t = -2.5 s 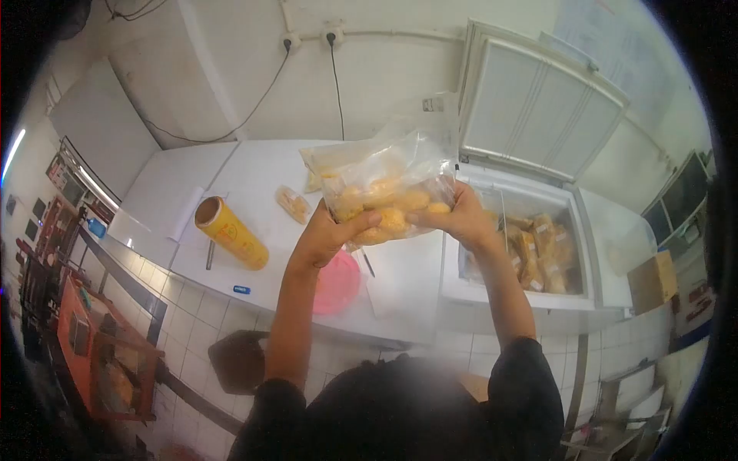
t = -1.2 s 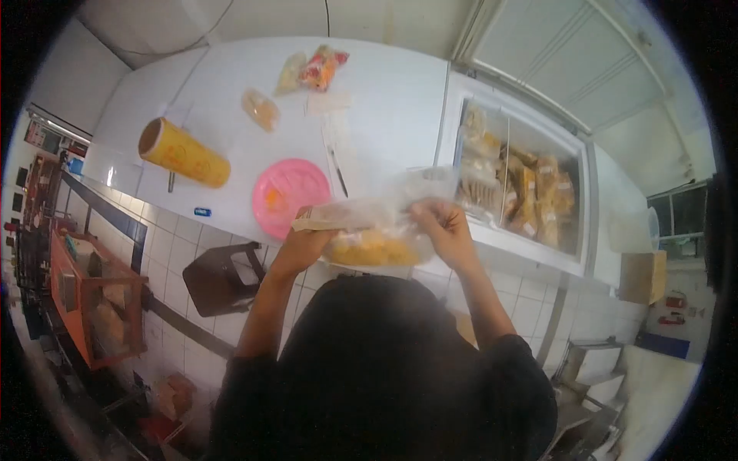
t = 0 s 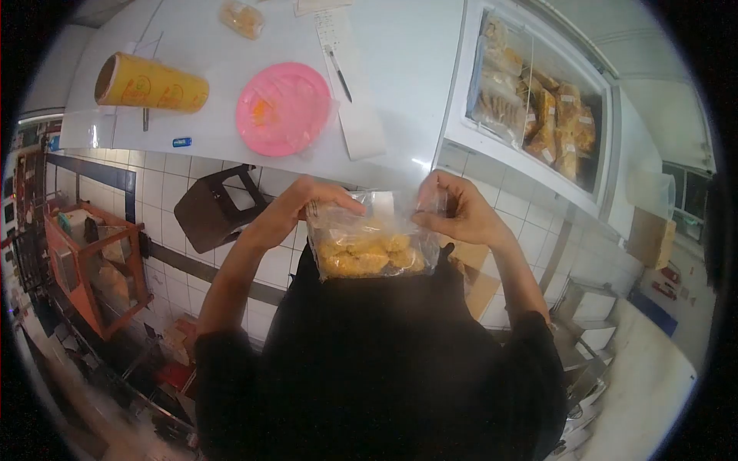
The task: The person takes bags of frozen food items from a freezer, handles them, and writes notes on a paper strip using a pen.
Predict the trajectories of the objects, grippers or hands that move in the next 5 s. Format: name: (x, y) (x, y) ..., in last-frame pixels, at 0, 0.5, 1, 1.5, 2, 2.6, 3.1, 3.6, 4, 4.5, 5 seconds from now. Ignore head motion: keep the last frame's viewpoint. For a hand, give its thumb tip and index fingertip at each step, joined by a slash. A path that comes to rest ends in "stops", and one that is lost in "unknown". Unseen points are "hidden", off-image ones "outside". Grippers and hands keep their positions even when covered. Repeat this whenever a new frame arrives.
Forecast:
clear bag of yellow breaded shrimp: (372, 240) (375, 247) (383, 247) (384, 242) (355, 99) (243, 66) (236, 80) (269, 57) (294, 45) (291, 38) (285, 47)
left hand: (338, 218)/(357, 208) (331, 247)/(354, 226) (357, 244)/(356, 223) (367, 251)/(371, 234) (345, 151)/(332, 117) (247, 87)/(248, 55) (227, 71)/(259, 63) (255, 46)/(275, 38) (269, 43)/(295, 29) (257, 54)/(282, 14) (266, 34)/(290, 28)
right hand: (417, 211)/(420, 203) (434, 237)/(431, 234) (423, 251)/(434, 250) (437, 251)/(431, 236) (374, 115)/(373, 68) (244, 46)/(278, 20) (251, 45)/(253, 25) (276, 62)/(290, 48) (311, 44)/(315, 41) (328, 29)/(321, 31) (320, 31)/(313, 41)

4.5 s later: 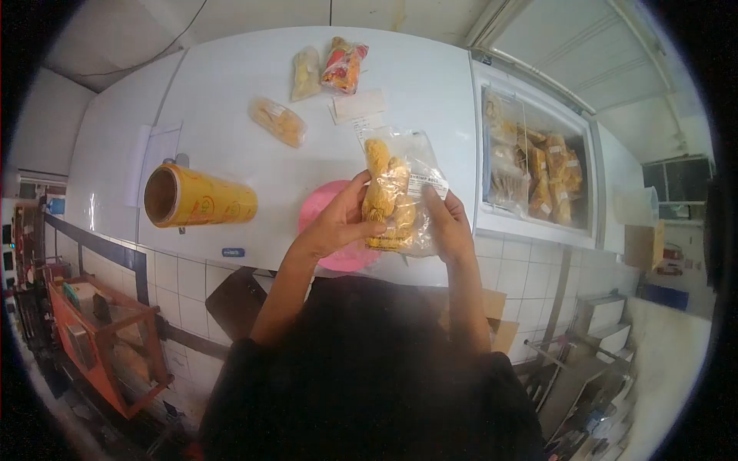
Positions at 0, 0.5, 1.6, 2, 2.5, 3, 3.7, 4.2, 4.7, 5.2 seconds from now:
clear bag of yellow breaded shrimp: (399, 196) (389, 200) (359, 215) (325, 142) (341, 139) stops
pen: (383, 183) (383, 183) (383, 183) (386, 186) (409, 192) (407, 201) stops
left hand: (385, 221)/(387, 169) (382, 194)/(388, 179) (346, 191)/(358, 182) (318, 123)/(325, 124) (341, 119)/(352, 124) (340, 129)/(351, 128) (341, 122)/(348, 130) (343, 121)/(352, 128) (343, 128)/(351, 129) (340, 129)/(346, 132)
right hand: (427, 188)/(413, 182) (425, 193)/(409, 192) (378, 200)/(380, 200) (391, 191)/(401, 190) (391, 162)/(385, 162) (381, 172)/(388, 172) stops

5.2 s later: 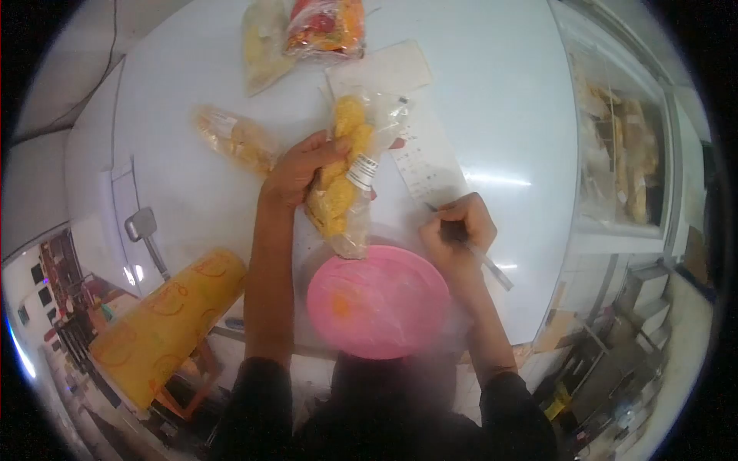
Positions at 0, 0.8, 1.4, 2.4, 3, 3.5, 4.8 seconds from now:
clear bag of yellow breaded shrimp: (349, 171) (348, 172) (348, 172) (355, 163) (360, 160) (360, 164) outside
pen: (472, 247) (475, 245) (475, 244) (485, 244) (483, 241) (504, 242) (460, 208)
left hand: (344, 145)/(360, 138) (339, 131)/(358, 130) (343, 141)/(368, 138) (349, 133)/(370, 131) (350, 132)/(361, 129) (352, 134)/(365, 128) outside/(288, 446)
right hand: (435, 215)/(447, 220) (439, 213)/(452, 220) (441, 212)/(454, 219) (450, 210)/(459, 214) (450, 208)/(459, 213) (462, 212)/(472, 212) outside

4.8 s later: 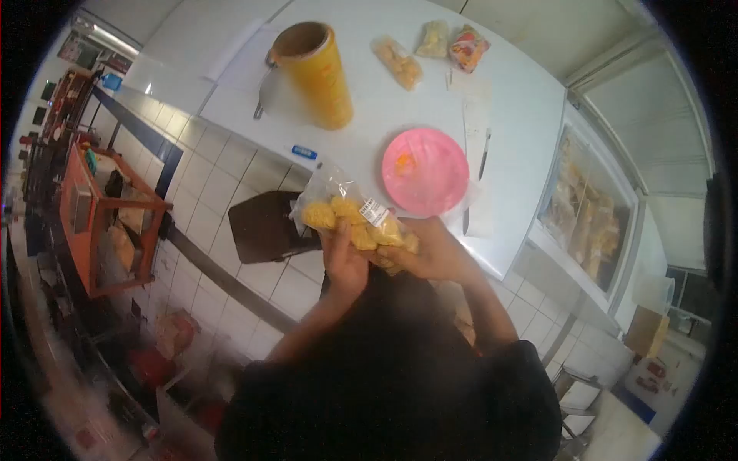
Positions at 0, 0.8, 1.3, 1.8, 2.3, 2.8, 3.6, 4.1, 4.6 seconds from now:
clear bag of yellow breaded shrimp: (355, 221) (289, 323) (270, 320) (255, 309) (265, 273) (260, 203) (239, 103) (262, 79) (344, 43)
yellow cling film roll: (315, 76) (315, 76) (315, 76) (315, 76) (315, 76) (315, 76) (316, 69) (322, 123) (310, 115)
left hand: (331, 225)/(340, 201) (274, 346)/(279, 337) (252, 343)/(255, 335) (240, 317)/(254, 307) (260, 271)/(284, 260) (256, 227)/(289, 208) (239, 97)/(254, 99) (265, 76)/(274, 72) (346, 44)/(360, 39)
right hand: (386, 249)/(383, 228) (312, 358)/(305, 333) (291, 354)/(285, 340) (267, 303)/(268, 295) (263, 259)/(276, 250) (264, 216)/(270, 181) (298, 49)/(311, 46) (325, 140)/(332, 136) (324, 91)/(332, 96)

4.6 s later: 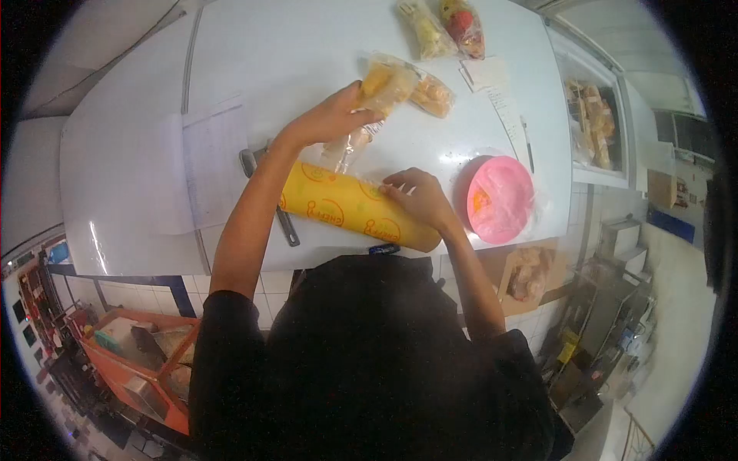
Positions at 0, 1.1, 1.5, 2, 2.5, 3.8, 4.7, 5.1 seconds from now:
clear bag of yellow breaded shrimp: (367, 109) (346, 156) (371, 234) (372, 232) (367, 220) (347, 229) (351, 220) (362, 219)
yellow cling film roll: (357, 205) (346, 225) (354, 231) (356, 233) (363, 234) (356, 244) stops
left hand: (380, 115)/(377, 90) (344, 174)/(342, 142) (353, 249)/(367, 221) (358, 245)/(358, 222) (358, 239)/(355, 210) (333, 248)/(333, 218) (339, 218)/(340, 194) (340, 223)/(349, 198)
right hand: (385, 190)/(389, 184) (396, 220)/(398, 209) (406, 205)/(402, 200) (399, 208)/(398, 200) (423, 206)/(422, 188) (390, 235)/(392, 208) (385, 233)/(382, 198) (381, 233)/(384, 195)

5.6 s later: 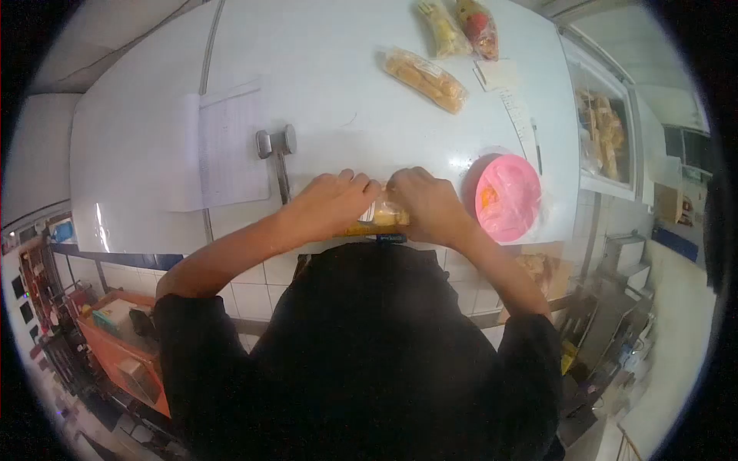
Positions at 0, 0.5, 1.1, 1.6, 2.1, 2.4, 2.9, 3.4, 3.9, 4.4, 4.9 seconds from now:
clear bag of yellow breaded shrimp: (378, 206) (387, 199) (383, 196) (381, 179) (405, 173) (400, 149) (394, 116) (388, 111) (399, 124) (393, 125) (386, 118)
yellow cling film roll: (367, 225) (373, 226) (362, 187) (370, 182) (386, 296) (384, 280) (381, 200) (377, 196) (382, 184) (383, 194) (383, 194)
left hand: (360, 213)/(362, 192) (358, 212)/(377, 185) (358, 195)/(372, 180) (352, 183)/(367, 166) (367, 160)/(392, 140) (371, 150)/(392, 118) (366, 121)/(363, 104) (369, 115)/(362, 89) (387, 147)/(387, 115) (389, 143)/(386, 115) (391, 136)/(378, 115)
right hand: (401, 210)/(391, 188) (403, 209)/(395, 172) (410, 210)/(405, 191) (406, 193)/(399, 163) (444, 178)/(435, 140) (420, 187)/(422, 122) (426, 148)/(435, 107) (419, 141)/(421, 103) (429, 135)/(442, 108) (419, 133)/(416, 139) (410, 130)/(413, 130)

